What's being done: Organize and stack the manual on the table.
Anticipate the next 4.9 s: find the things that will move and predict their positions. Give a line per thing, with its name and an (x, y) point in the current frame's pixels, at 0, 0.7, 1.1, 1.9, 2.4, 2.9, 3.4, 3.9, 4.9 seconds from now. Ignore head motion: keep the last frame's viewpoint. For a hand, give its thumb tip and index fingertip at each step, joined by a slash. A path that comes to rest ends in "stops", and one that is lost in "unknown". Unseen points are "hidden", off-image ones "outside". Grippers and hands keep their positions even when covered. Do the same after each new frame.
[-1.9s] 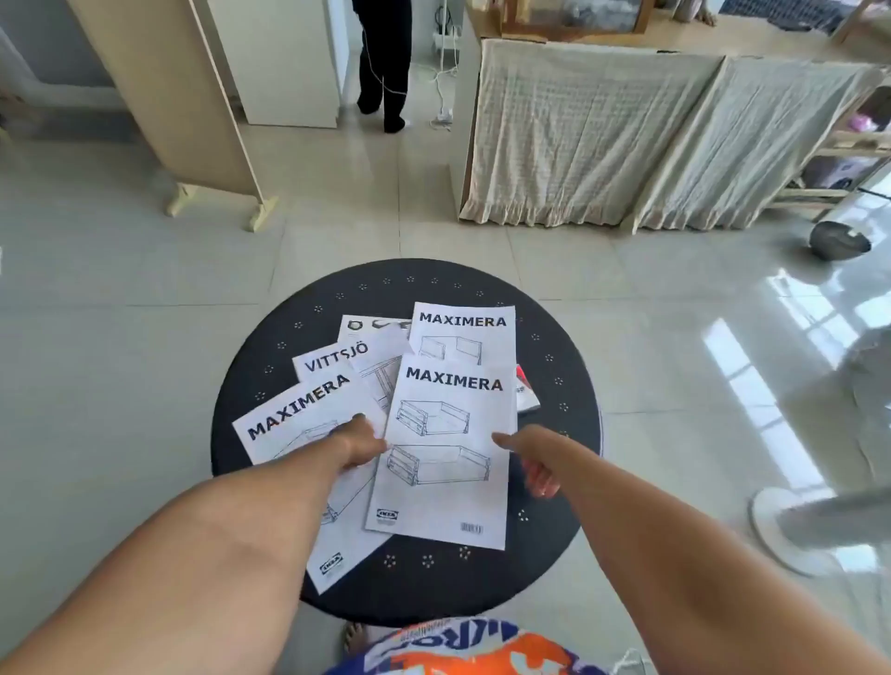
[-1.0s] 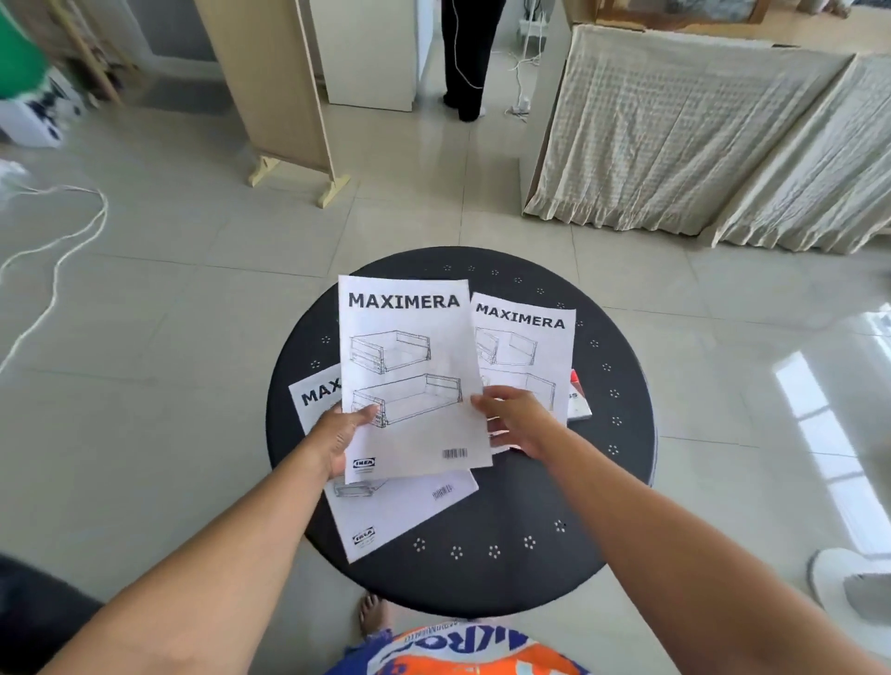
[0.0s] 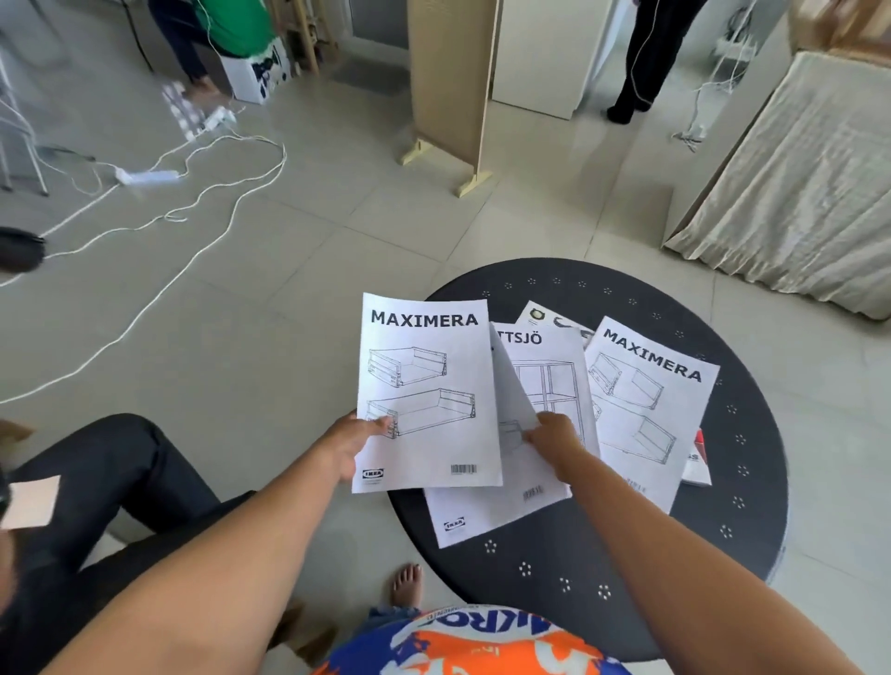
white MAXIMERA manual: (426, 392) (473, 364) (462, 369) (454, 380) (508, 366) (555, 380) (532, 389) (516, 381) (593, 343)
white MAXIMERA manual: (511, 438) (541, 337) hidden hidden hidden hidden hidden hidden hidden
white VITTSJÖ manual: (550, 390) (550, 390) (562, 404) (550, 401) (609, 372) (660, 352) hidden hidden hidden
white MAXIMERA manual: (643, 411) (643, 411) (643, 411) (643, 411) (643, 411) (643, 411) (647, 416) (643, 413) (694, 388)
left hand: (395, 424)/(391, 417) (437, 387)/(442, 377) (427, 386)/(422, 368) (417, 399)/(414, 379) (474, 374)/(470, 358) (532, 377)/(527, 379) (513, 378)/(509, 364) (490, 372)/(488, 359) (585, 337)/(583, 323)
right hand: (529, 437)/(522, 430) (537, 399)/(523, 381) (567, 401)/(607, 404) (573, 428)/(577, 425) (596, 405)/(590, 394) (622, 416)/(605, 403) (659, 437)/(706, 456) (643, 460)/(697, 473) (691, 435)/(687, 416)

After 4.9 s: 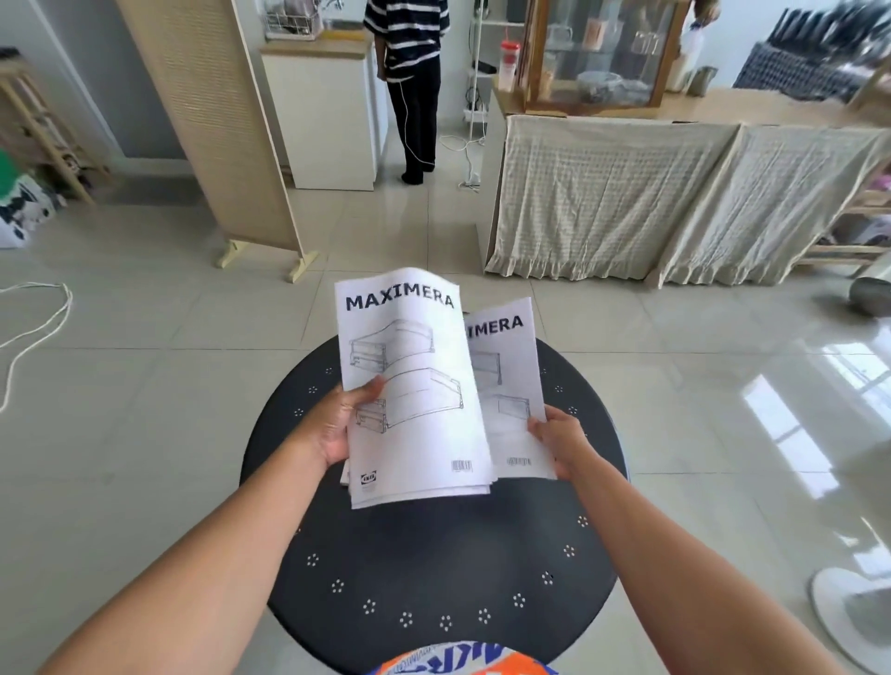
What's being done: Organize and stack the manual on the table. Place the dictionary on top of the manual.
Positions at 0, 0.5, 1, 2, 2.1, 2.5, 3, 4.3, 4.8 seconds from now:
white MAXIMERA manual: (411, 387) (417, 380) (435, 381) (417, 388) (416, 384) (424, 394) (425, 401) (314, 426) (291, 437)
white MAXIMERA manual: (505, 390) (506, 368) hidden hidden hidden hidden hidden hidden hidden
Thai visual dictionary: (361, 432) (361, 432) (361, 432) (361, 432) (361, 432) (361, 432) (361, 432) (358, 406) (344, 406)
left hand: (396, 386)/(400, 372) (388, 379)/(383, 370) (400, 365)/(393, 361) (397, 407)/(390, 389) (395, 399)/(388, 382) (384, 434)/(384, 413) (382, 437)/(380, 422) (293, 469)/(292, 454) (271, 480)/(271, 465)
right hand: (527, 427)/(519, 412) (511, 407)/(502, 391) (513, 351)/(474, 371) (452, 417)/(451, 399) (452, 406)/(452, 394) (461, 430)/(461, 416) (463, 436)/(464, 427) (415, 452)/(469, 450) (416, 448)/(451, 448)

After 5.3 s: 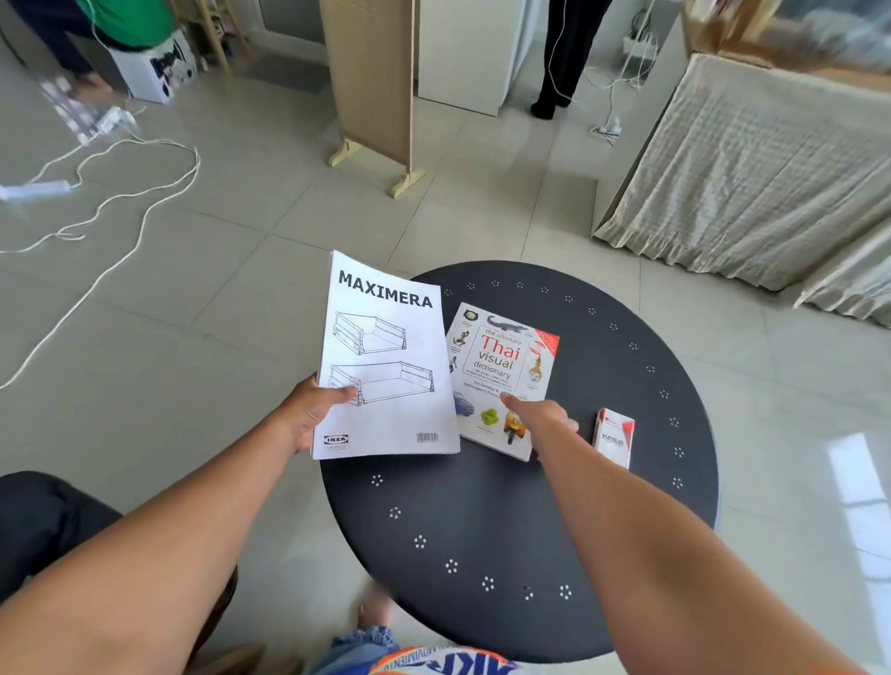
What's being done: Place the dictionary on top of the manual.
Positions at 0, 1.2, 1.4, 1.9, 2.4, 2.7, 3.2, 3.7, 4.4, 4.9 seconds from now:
white MAXIMERA manual: (386, 362) (389, 346) (408, 338) (448, 332) (525, 228) (536, 232) (535, 307) (541, 320) (539, 340) (536, 292)
Thai visual dictionary: (497, 377) (524, 326) (536, 306) (534, 345) (527, 330) (518, 336) (513, 382) (521, 397) (524, 398) (517, 376)
left hand: (359, 396)/(358, 380) (361, 376)/(363, 360) (382, 368)/(385, 354) (456, 374)/(463, 363) (473, 324)/(491, 345) (475, 339)/(466, 316) (464, 378)/(461, 356) (462, 397)/(458, 379) (454, 396)/(455, 380) (450, 388)/(448, 379)
right hand: (500, 390)/(532, 420) (563, 345)/(558, 340) (585, 329)/(583, 317) (580, 384)/(573, 371) (554, 374)/(559, 355) (546, 377)/(560, 355) (543, 419)/(553, 390) (555, 433)/(559, 412) (579, 434)/(571, 412) (564, 421)/(566, 410)

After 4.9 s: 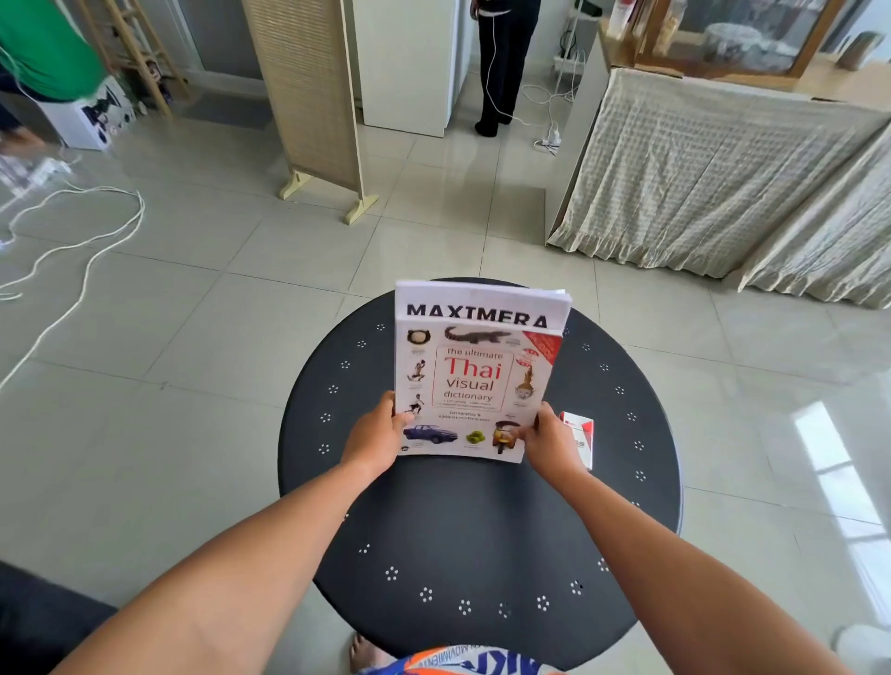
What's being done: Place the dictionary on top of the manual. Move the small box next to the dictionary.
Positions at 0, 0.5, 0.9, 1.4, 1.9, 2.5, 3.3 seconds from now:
white MAXIMERA manual: (480, 306) (430, 342) stops
Thai visual dictionary: (471, 391) (430, 410) (426, 415) stops
small red and white box: (579, 438) (579, 438) (579, 438) (579, 438) (579, 438) (575, 438) (524, 465)
left hand: (405, 410)/(404, 402) (378, 422)/(368, 431) (375, 433)/(368, 443) (377, 435)/(366, 446) (378, 431)/(358, 428) (466, 476)/(452, 424) (465, 482)/(453, 424)
right hand: (522, 430)/(523, 419) (478, 438)/(484, 445) (473, 448)/(481, 463) (471, 447)/(483, 459) (473, 447)/(482, 462) (550, 451)/(596, 429) (515, 488)/(535, 455)

